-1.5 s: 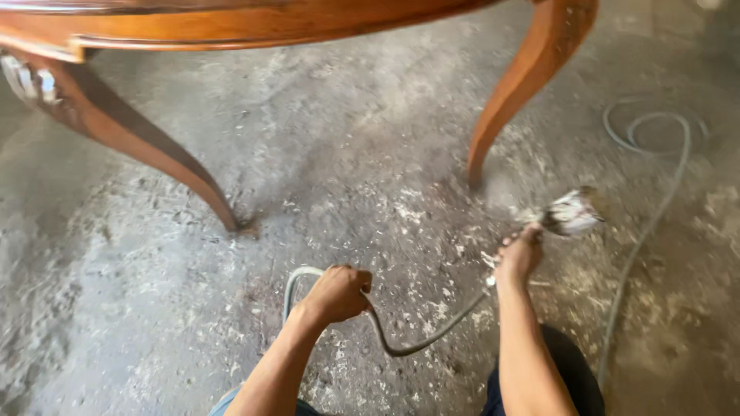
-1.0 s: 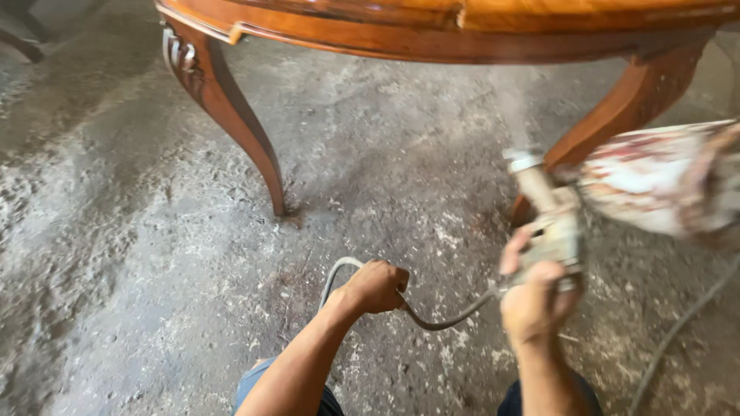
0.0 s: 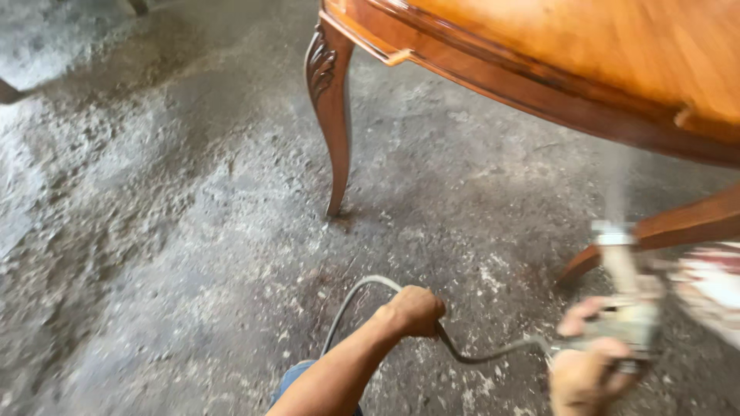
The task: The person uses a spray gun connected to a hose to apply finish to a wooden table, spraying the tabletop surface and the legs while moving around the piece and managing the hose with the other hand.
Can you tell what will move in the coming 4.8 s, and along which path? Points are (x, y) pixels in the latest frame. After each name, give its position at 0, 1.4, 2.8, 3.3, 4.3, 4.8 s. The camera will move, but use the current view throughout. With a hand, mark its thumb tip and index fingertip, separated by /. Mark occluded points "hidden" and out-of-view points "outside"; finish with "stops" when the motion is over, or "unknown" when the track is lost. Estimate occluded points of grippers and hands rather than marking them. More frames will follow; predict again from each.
long gray air hose: (465, 359) outside outside outside hidden hidden
left hand: (431, 334)/(427, 322) (50, 206)/(40, 196) outside outside unknown

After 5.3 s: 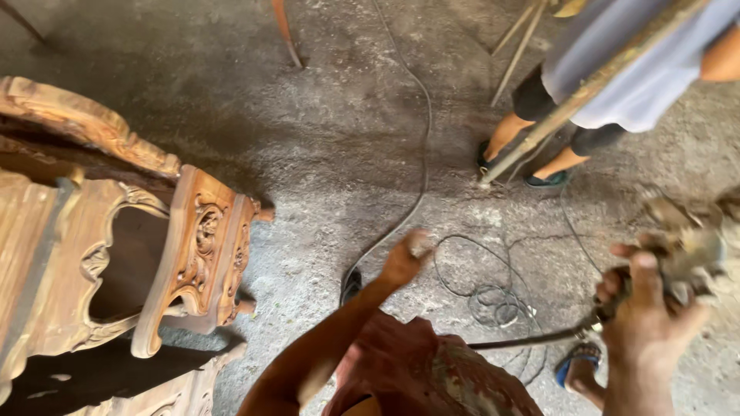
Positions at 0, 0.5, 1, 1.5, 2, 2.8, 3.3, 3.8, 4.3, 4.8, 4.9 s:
paint-stained metal spray gun with cup: (688, 248) (516, 36) (485, 42) outside outside outside outside (168, 12) outside (284, 36) (289, 47)
long gray air hose: (410, 214) (399, 229) (377, 177) (375, 106) (299, 70) (226, 43) (199, 33) (254, 49) (218, 73) (226, 58) (227, 62)
left hand: (436, 251)/(427, 231) (341, 234)/(338, 232) (295, 129)/(299, 111) (289, 111)/(291, 102) (218, 71)/(221, 66) (169, 28)/(175, 20) (148, 43)/(153, 40) (125, 73)/(126, 71) (186, 56)/(188, 54) (189, 36)/(191, 33) (190, 39)/(192, 36)
right hand: (644, 256)/(645, 244) (501, 80)/(507, 59) (469, 59)/(467, 48) outside outside outside outside (152, 12)/(147, 19) outside (281, 42)/(278, 42) (286, 52)/(283, 52)

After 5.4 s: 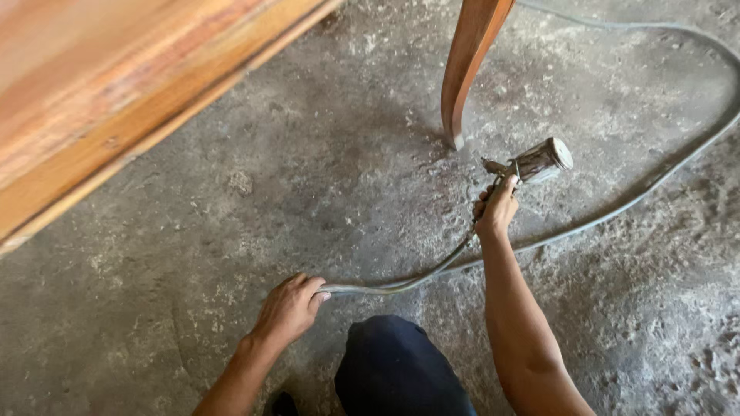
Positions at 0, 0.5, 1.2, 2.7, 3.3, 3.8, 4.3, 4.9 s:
paint-stained metal spray gun with cup: (518, 169) (468, 167) (566, 96) outside (680, 19) (545, 33) (121, 261) outside
long gray air hose: (399, 287) (421, 305) (450, 278) (413, 265) (413, 270) (376, 260) (220, 366) outside
left hand: (324, 295)/(321, 286) (332, 288)/(343, 282) (369, 271)/(372, 257) (325, 262)/(322, 240) (324, 263)/(319, 245) (289, 282)/(280, 265) (122, 408)/(117, 399) outside
right hand: (520, 172)/(494, 188) (452, 196)/(468, 197) (530, 173)/(553, 155) outside/(644, 63) (655, 74)/(592, 96) (509, 127)/(491, 103) (144, 364)/(170, 289) outside

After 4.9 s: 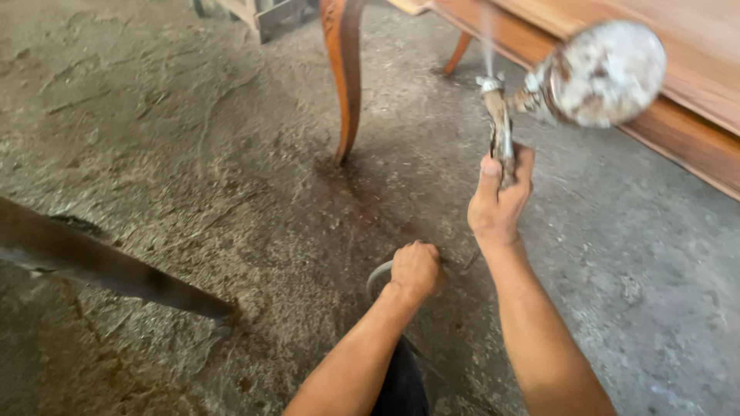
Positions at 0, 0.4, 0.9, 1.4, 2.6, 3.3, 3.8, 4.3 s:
paint-stained metal spray gun with cup: (534, 98) (429, 55) (399, 141) (370, 190) (480, 90) (477, 11) (394, 7) (393, 37)
long gray air hose: (379, 272) (453, 254) (438, 258) (428, 281) (442, 285) (484, 279) (447, 242) (379, 266)
left hand: (434, 271)/(430, 267) (417, 256)/(412, 256) (407, 258)/(406, 258) (398, 262)/(392, 260) (405, 259)/(402, 253) (430, 260)/(430, 250) (429, 248)/(419, 235) (440, 254)/(440, 244)
right hand: (488, 164)/(498, 151) (420, 116)/(439, 114) (401, 176)/(415, 159) (386, 216)/(398, 205) (457, 132)/(463, 135) (469, 32)/(469, 67) (392, 55)/(415, 59) (375, 92)/(395, 90)

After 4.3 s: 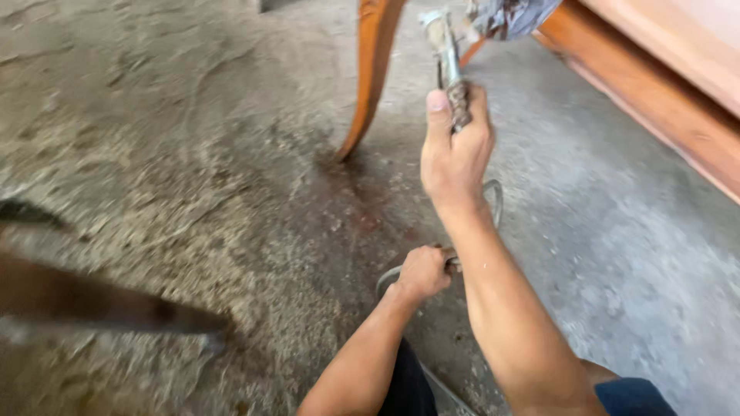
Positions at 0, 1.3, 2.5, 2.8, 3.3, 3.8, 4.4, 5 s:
paint-stained metal spray gun with cup: (468, 32) outside outside outside (622, 137) (434, 15) outside outside
long gray air hose: (388, 277) outside outside outside (496, 287) (406, 291) (556, 332) outside
left hand: (455, 270)/(456, 259) outside outside/(644, 398) (567, 347)/(569, 331) (489, 287)/(477, 280) (484, 265)/(471, 264) (526, 320)/(520, 309) outside
right hand: (439, 97)/(451, 94) outside outside outside (557, 194)/(564, 187) (420, 43)/(442, 49) (708, 384)/(712, 350) outside

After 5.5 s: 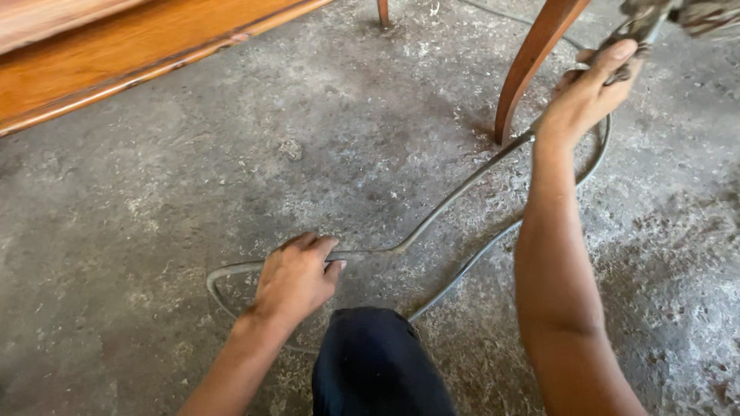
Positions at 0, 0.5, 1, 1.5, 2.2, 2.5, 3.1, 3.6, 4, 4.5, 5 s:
paint-stained metal spray gun with cup: (653, 17) (522, 56) (215, 160) outside (17, 199) (540, 133) (622, 36) (491, 126) (501, 156) outside (151, 2)
long gray air hose: (402, 246) (356, 249) (196, 359) (105, 405) (205, 334) (293, 314) (447, 259) (440, 272) (425, 296) (410, 266) outside
left hand: (340, 265)/(332, 244) (292, 281)/(283, 256) (125, 381)/(113, 363) outside (145, 340)/(143, 330) (246, 305)/(241, 290) (384, 252)/(376, 240) (387, 266)/(383, 253) (308, 277)/(307, 264) (210, 310)/(208, 301) outside
right hand: (629, 47)/(603, 47) (479, 111)/(480, 87) (215, 233)/(222, 201) outside (40, 333)/(99, 266) (493, 189)/(492, 188) (592, 88)/(613, 93) (486, 156)/(510, 158) (487, 175)/(483, 188) outside (93, 119)/(177, 183)

